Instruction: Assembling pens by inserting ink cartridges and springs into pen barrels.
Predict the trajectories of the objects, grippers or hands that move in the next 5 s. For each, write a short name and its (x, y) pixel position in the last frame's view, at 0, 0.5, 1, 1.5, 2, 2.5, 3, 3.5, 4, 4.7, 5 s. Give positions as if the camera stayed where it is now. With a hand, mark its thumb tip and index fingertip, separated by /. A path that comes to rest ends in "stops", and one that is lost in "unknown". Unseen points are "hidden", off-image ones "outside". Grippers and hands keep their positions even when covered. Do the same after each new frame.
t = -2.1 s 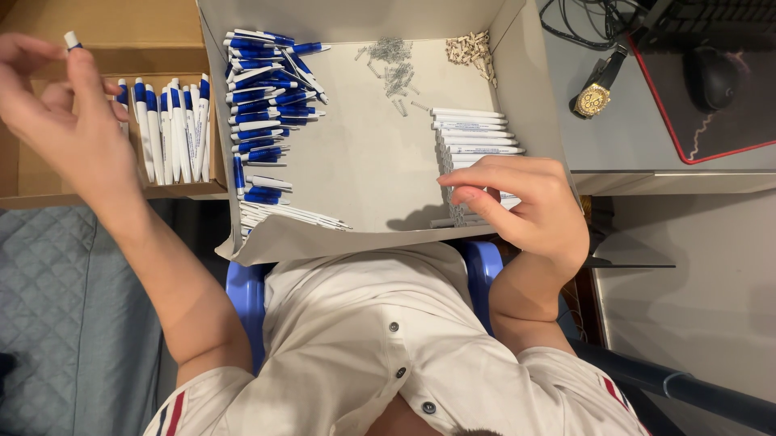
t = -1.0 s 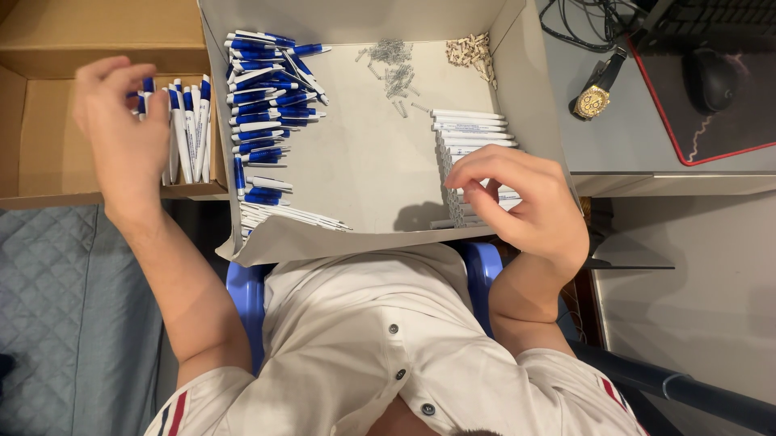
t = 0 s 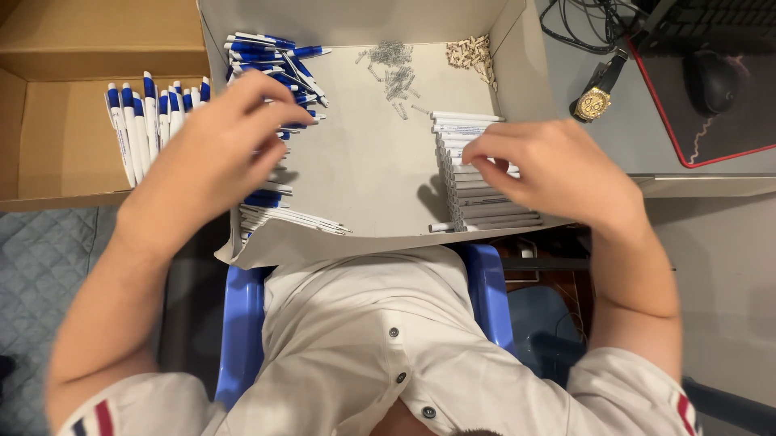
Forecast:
thin white ink cartridge: hidden hidden hidden (315, 221) (319, 207) (322, 200) (323, 199) (337, 177) (355, 182) (362, 199) (363, 202)
small metal spring: hidden hidden hidden hidden hidden hidden hidden (407, 93) (422, 164) (417, 200) (408, 203)
left hand: (269, 135)/(301, 116) (320, 186)/(320, 188) (311, 221)/(309, 219) (308, 209)/(310, 220) (322, 200)/(319, 209) (327, 197)/(322, 204) (330, 199)/(325, 202) (342, 186)/(342, 187) (362, 188)/(363, 181) (367, 197)/(366, 200) (374, 200)/(370, 202)
right hand: (481, 159)/(475, 163) (473, 125)/(472, 131) (464, 123)/(460, 124) (463, 119)/(457, 121) (449, 108)/(451, 108) (427, 101)/(438, 104) (421, 102)/(430, 99) (433, 96)/(438, 93) (431, 154)/(436, 156) (427, 191)/(434, 192) (418, 197)/(425, 192)

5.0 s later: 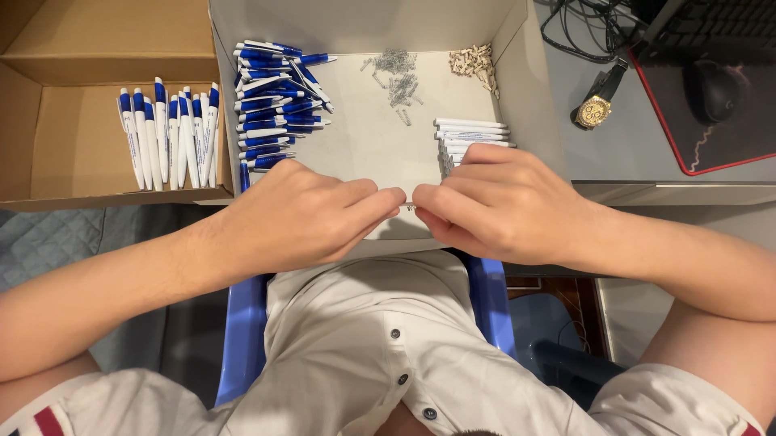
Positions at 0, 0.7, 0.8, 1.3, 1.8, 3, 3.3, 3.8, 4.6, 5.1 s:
thin white ink cartridge: (367, 203) (367, 202) (367, 202) (355, 205) (349, 200) (340, 189) (336, 185) (336, 183) (377, 194) hidden
small metal spring: (411, 205) (408, 202) (404, 202) (390, 201) (383, 195) (374, 185) (370, 182) (370, 178) hidden hidden
white pen barrel: (470, 122) (470, 122) (470, 122) (470, 122) hidden (470, 119) (470, 116) (460, 129) (444, 196) (417, 205)
left hand: (378, 202)/(374, 204) (385, 205)/(371, 206) (391, 205)/(368, 208) (375, 202)/(349, 207) (360, 196)/(359, 191) (353, 185)/(339, 186) (352, 179)/(331, 182) (354, 176)/(331, 182) (381, 195)/(354, 200) (371, 182)/(387, 190)
right hand: (422, 199)/(428, 194) (421, 196)/(425, 193) (417, 199)/(421, 194) (410, 199)/(426, 162) (462, 120)/(461, 111) (468, 114)/(466, 117) (468, 111)/(473, 113) (453, 139)/(451, 128) (414, 204)/(404, 189) (405, 217)/(429, 201)

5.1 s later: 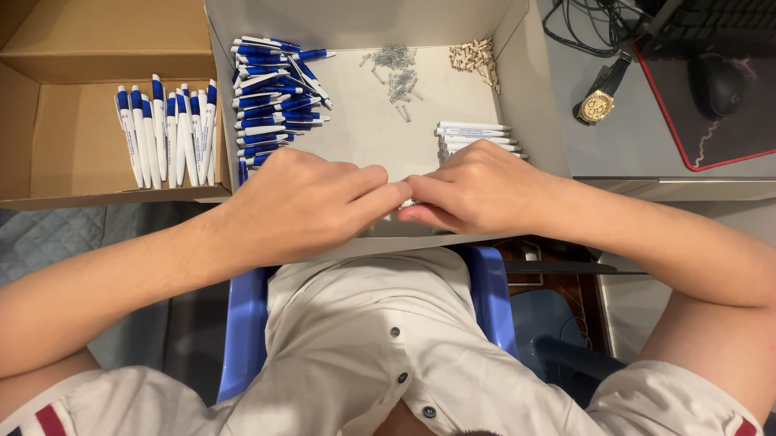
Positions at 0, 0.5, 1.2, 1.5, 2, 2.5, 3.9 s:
white pen barrel: (415, 203) (379, 203) (352, 194) hidden hidden hidden hidden
left hand: (369, 179)/(385, 187) (391, 195)/(367, 203) (344, 174)/(361, 196) (329, 198)/(364, 210) (301, 222)/(354, 240) (320, 220)/(366, 226) (379, 181)/(389, 182)
right hand: (403, 214)/(428, 198) (417, 200)/(416, 178) (481, 57)/(478, 62) (514, 63)/(509, 72) (515, 80)/(509, 89) (510, 80)/(505, 89) (445, 80)/(479, 85)

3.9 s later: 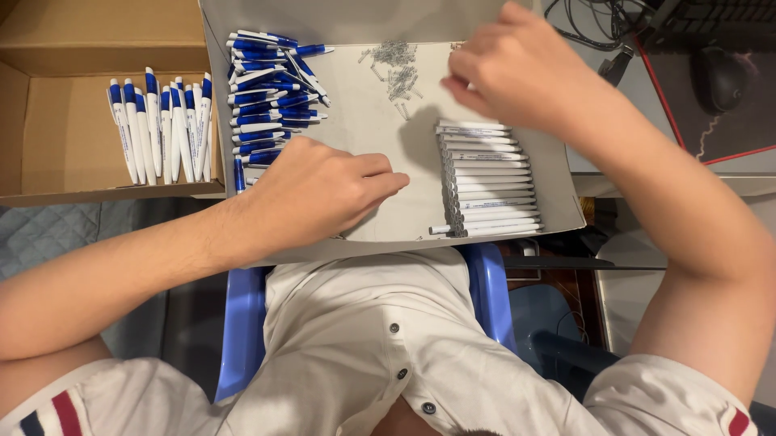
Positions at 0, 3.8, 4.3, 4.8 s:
blue pen top with white clip: (310, 50) (310, 50) (309, 57) (328, 78)
right hand: (447, 77)/(481, 82) (335, 65)/(353, 80) (334, 72)/(334, 80) (347, 87)/(349, 98)

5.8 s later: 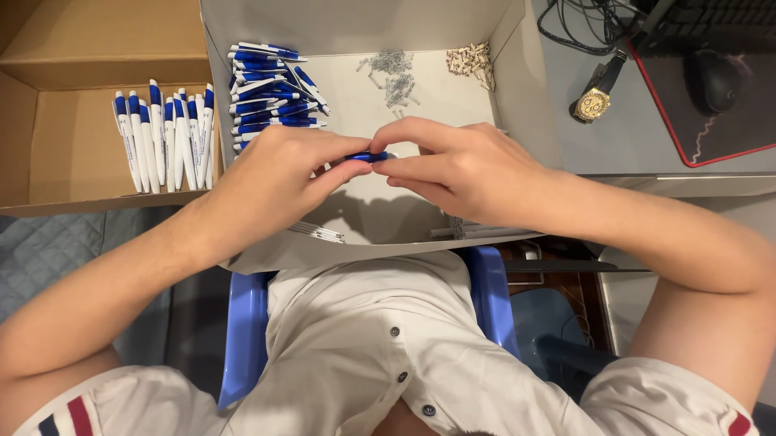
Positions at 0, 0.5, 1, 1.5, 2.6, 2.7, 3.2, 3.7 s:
white pen barrel: hidden (453, 176) (446, 175) (448, 181) hidden hidden hidden (407, 173)
blue pen top with white clip: (365, 157) (360, 167) (372, 174) (383, 178) (380, 181) (381, 182) (367, 193) (325, 182)
left hand: (364, 169)/(375, 152) (363, 178)/(369, 155) (373, 183)/(375, 164) (378, 187)/(378, 176) (372, 188)/(356, 194) (372, 190)/(359, 193) (351, 191)/(376, 196) (342, 187)/(342, 172)
right hand: (399, 174)/(381, 168) (419, 164)/(391, 152) (400, 178)/(418, 163) (388, 190)/(402, 166) (398, 213)/(383, 173) (403, 215)/(384, 175) (419, 223)/(389, 186) (456, 182)/(436, 162)

